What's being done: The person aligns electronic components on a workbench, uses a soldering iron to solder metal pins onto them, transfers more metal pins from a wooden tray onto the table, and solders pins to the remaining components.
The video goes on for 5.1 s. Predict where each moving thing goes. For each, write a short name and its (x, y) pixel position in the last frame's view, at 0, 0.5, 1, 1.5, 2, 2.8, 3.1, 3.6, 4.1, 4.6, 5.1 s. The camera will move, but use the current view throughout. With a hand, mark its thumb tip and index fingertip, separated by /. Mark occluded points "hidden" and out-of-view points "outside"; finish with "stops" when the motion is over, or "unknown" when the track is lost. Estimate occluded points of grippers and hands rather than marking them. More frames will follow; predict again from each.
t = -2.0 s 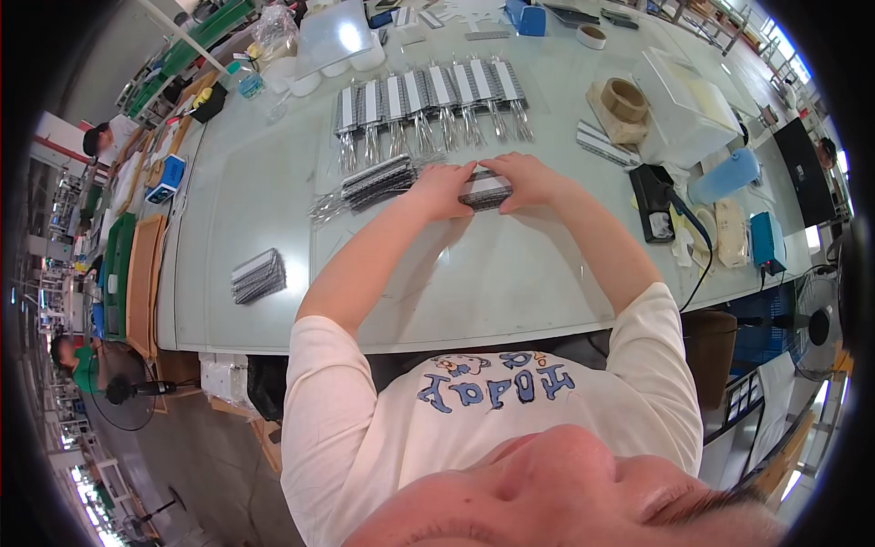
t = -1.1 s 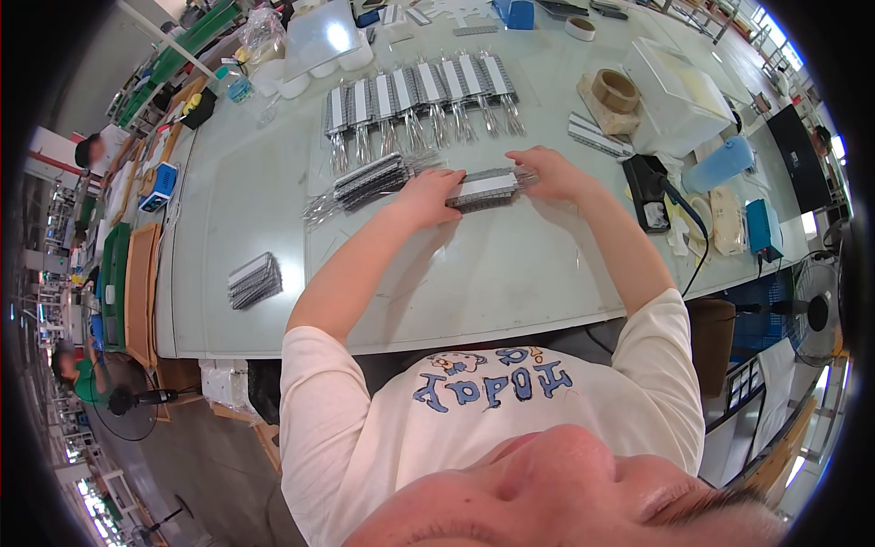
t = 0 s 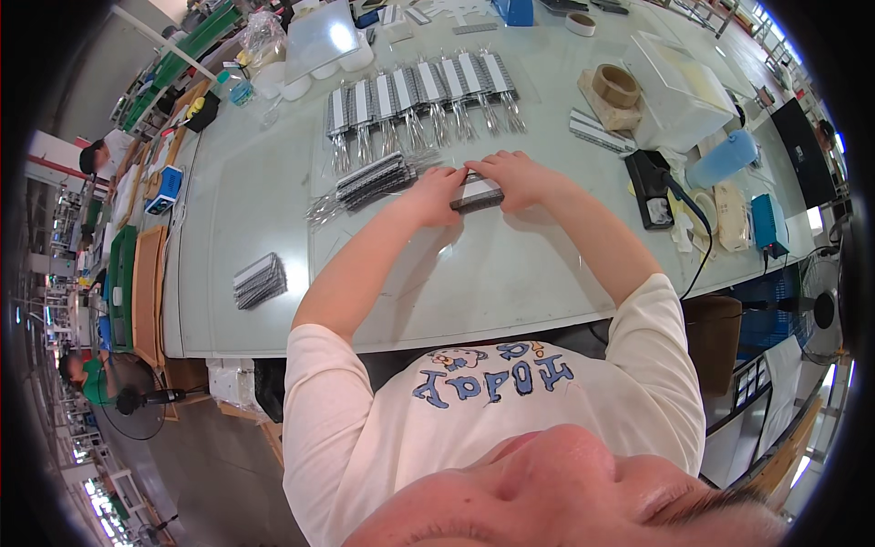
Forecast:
stack of grey-white strips with metal pins: (477, 193) (488, 199) (534, 161) (542, 146) stops
stack of grey-white strips without pins: (260, 280) (260, 280) (260, 280) (260, 280) (260, 280) (260, 280) (260, 280) (260, 280) (261, 284) (257, 335) (268, 363)
left hand: (454, 217)/(463, 170) (463, 221)/(477, 178) (507, 176)/(525, 141) (518, 160)/(532, 126) (517, 163)/(524, 130) (442, 290)/(447, 257) (415, 308)/(414, 278) (315, 332)/(287, 320) (298, 348)/(288, 352) (272, 349)/(272, 339) (272, 357)/(274, 350)
right hand: (511, 204)/(471, 165) (517, 208)/(483, 172) (558, 173)/(533, 135) (566, 159)/(542, 122) (568, 155)/(548, 123) (564, 154)/(550, 125) (560, 154)/(544, 122) (441, 170)/(422, 143) (268, 281)/(261, 254) (282, 342)/(260, 319) (294, 371)/(268, 350)

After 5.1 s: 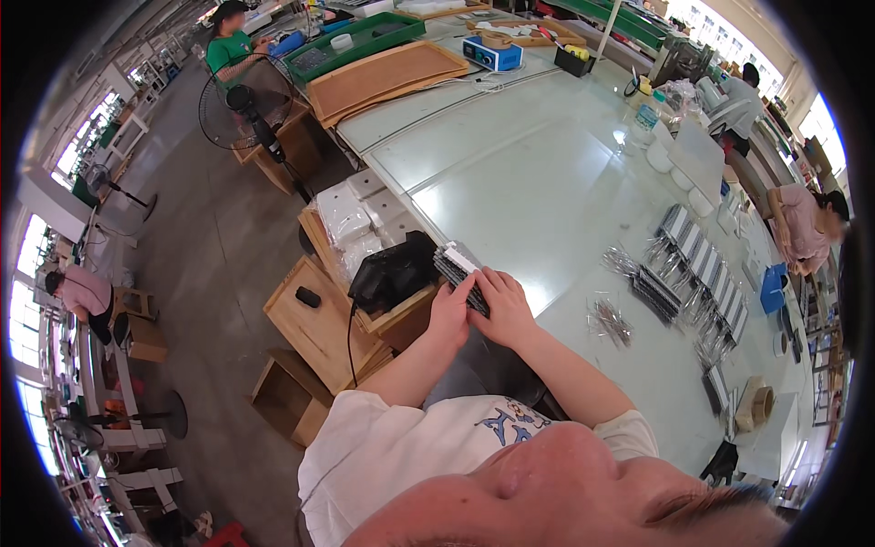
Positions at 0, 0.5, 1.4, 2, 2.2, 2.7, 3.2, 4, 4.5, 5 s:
stack of grey-white strips without pins: (463, 278) (464, 284) (659, 394) (664, 408) (664, 410) (673, 413) (675, 397) (678, 398) (679, 396) (683, 393)
blue-handled soldering iron: (727, 482) (727, 482) (727, 482) (727, 482) (727, 482) (727, 482) (727, 482) (724, 482) (724, 485) (718, 515)
left hand: (468, 277)/(469, 273) (464, 282)/(466, 280) (655, 384)/(651, 381) (658, 401)/(660, 387) (657, 404)/(665, 378) (644, 417)/(677, 388) (650, 390)/(679, 376) (654, 403)/(686, 386) (646, 383)/(674, 376) (651, 382)/(670, 378)
right hand: (474, 311)/(481, 273) (473, 326)/(479, 285) outside outside outside outside outside (720, 491)/(718, 495) (735, 486)/(729, 482) (721, 520)/(720, 513)

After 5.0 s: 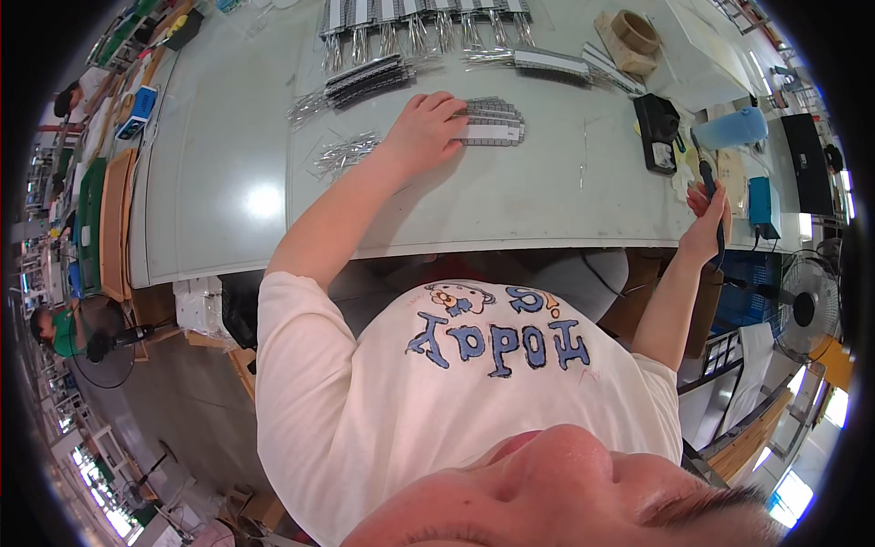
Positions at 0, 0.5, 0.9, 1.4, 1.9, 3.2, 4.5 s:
stack of grey-white strips without pins: (479, 122) (479, 122) (479, 122) (476, 124) (478, 145) (468, 149) (468, 149)
blue-handled soldering iron: (708, 182) (660, 180) (652, 176) (627, 173) (617, 178) (503, 242) (647, 232)
single grey-white strip: (477, 133) (472, 136) (472, 178) (473, 209) stops
left hand: (452, 143)/(464, 118) (455, 146)/(462, 128) (458, 189)/(468, 163) (477, 136)/(480, 97) (474, 163)/(481, 124) (415, 259)/(406, 220) (569, 230)/(576, 196)
right hand: (717, 187)/(709, 178) (674, 188)/(666, 174) (665, 188)/(659, 173) (640, 186)/(636, 170) (626, 187)/(624, 171) (486, 233)/(500, 230) (649, 218)/(652, 225)

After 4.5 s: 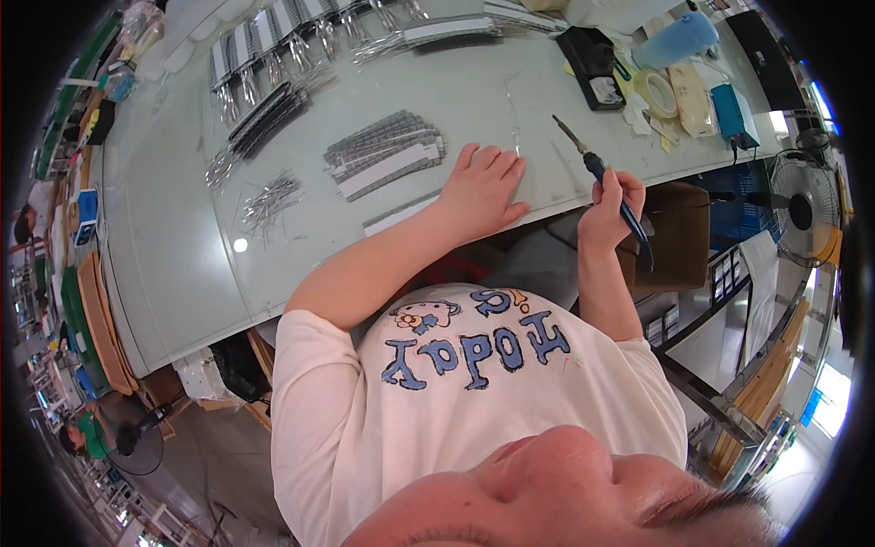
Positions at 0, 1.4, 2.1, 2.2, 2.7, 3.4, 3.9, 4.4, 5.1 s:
blue-handled soldering iron: (610, 186) (544, 232) (534, 222) (540, 211) (569, 210) (577, 202) (571, 173) (578, 164) (579, 166)
single grey-white strip: (406, 213) (419, 212) (415, 214) (419, 211) (419, 235) (363, 108) (368, 104) (385, 101) (407, 97)
left hand: (521, 206)/(518, 167) (439, 260)/(432, 222) (429, 262)/(428, 230) (428, 262)/(428, 232) (414, 263)/(417, 234) (349, 114)/(355, 99) (383, 113)/(382, 97) (422, 93)/(426, 86) (430, 90)/(442, 77)
right hand: (609, 169)/(614, 176) (526, 217)/(541, 218) (515, 206)/(528, 205) (523, 198)/(535, 198) (558, 193)/(569, 196) (575, 189)/(583, 192) (569, 160)/(572, 160) (580, 148)/(578, 152) (583, 153)/(582, 156)

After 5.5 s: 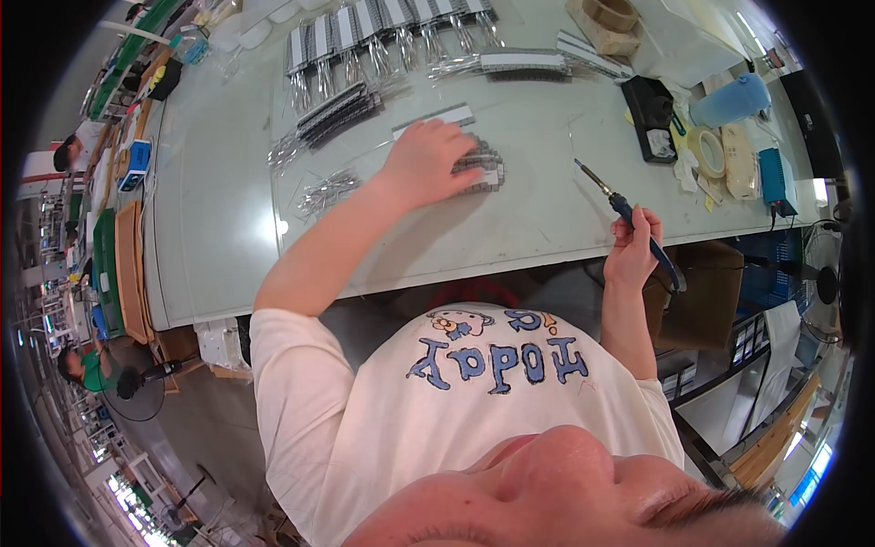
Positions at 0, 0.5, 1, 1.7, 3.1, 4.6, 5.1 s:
blue-handled soldering iron: (625, 220) (625, 229) (623, 234) (603, 254) (574, 283) (588, 270) (552, 269)
single grey-white strip: hidden (451, 184) (452, 238) (451, 240) (469, 246) (477, 237) (465, 238)
left hand: (469, 168)/(478, 141) (443, 199)/(450, 176) (489, 266)/(499, 229) (506, 285)/(508, 244) (489, 293)/(488, 248) (496, 283)/(493, 237) (369, 311)/(361, 283)

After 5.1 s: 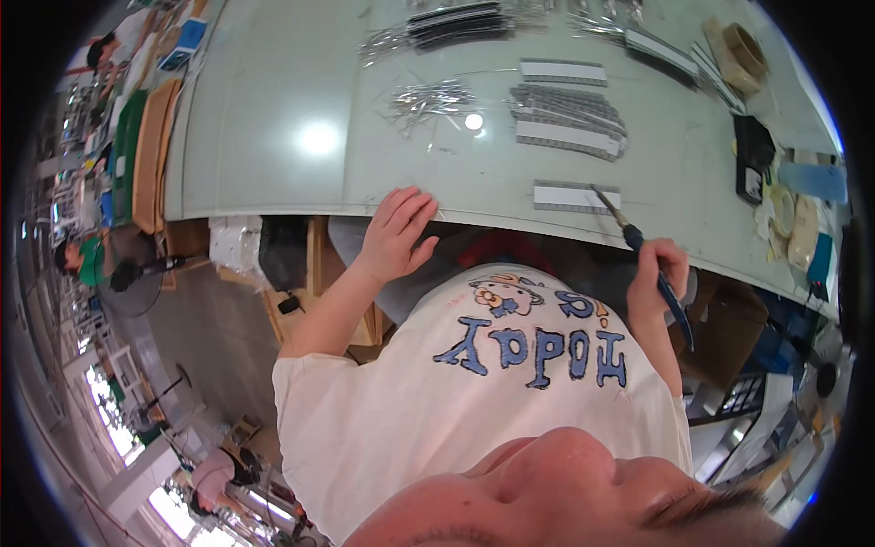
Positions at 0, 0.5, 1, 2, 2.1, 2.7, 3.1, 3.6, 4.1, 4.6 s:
blue-handled soldering iron: (648, 258) (596, 246) (594, 246) (696, 260) (701, 257) (708, 264) (699, 254) (696, 260) (696, 255) (671, 237)
single grey-white strip: (576, 197) (576, 197) (576, 197) (567, 237) (567, 228) (577, 71) stops
single grey-white strip: hidden hidden hidden (564, 137) (564, 137) (564, 137) (564, 137) (569, 148) (563, 177) (549, 199)
left hand: (435, 241)/(439, 208) (506, 241)/(500, 196) unknown
right hand: (644, 247)/(655, 249) (581, 227)/(595, 236) (578, 228)/(594, 235) (701, 243)/(702, 248) (707, 246)/(708, 251) (716, 253)/(717, 257) (706, 243)/(707, 247) (702, 248)/(703, 252) (704, 245)/(704, 249) (678, 224)/(680, 227)

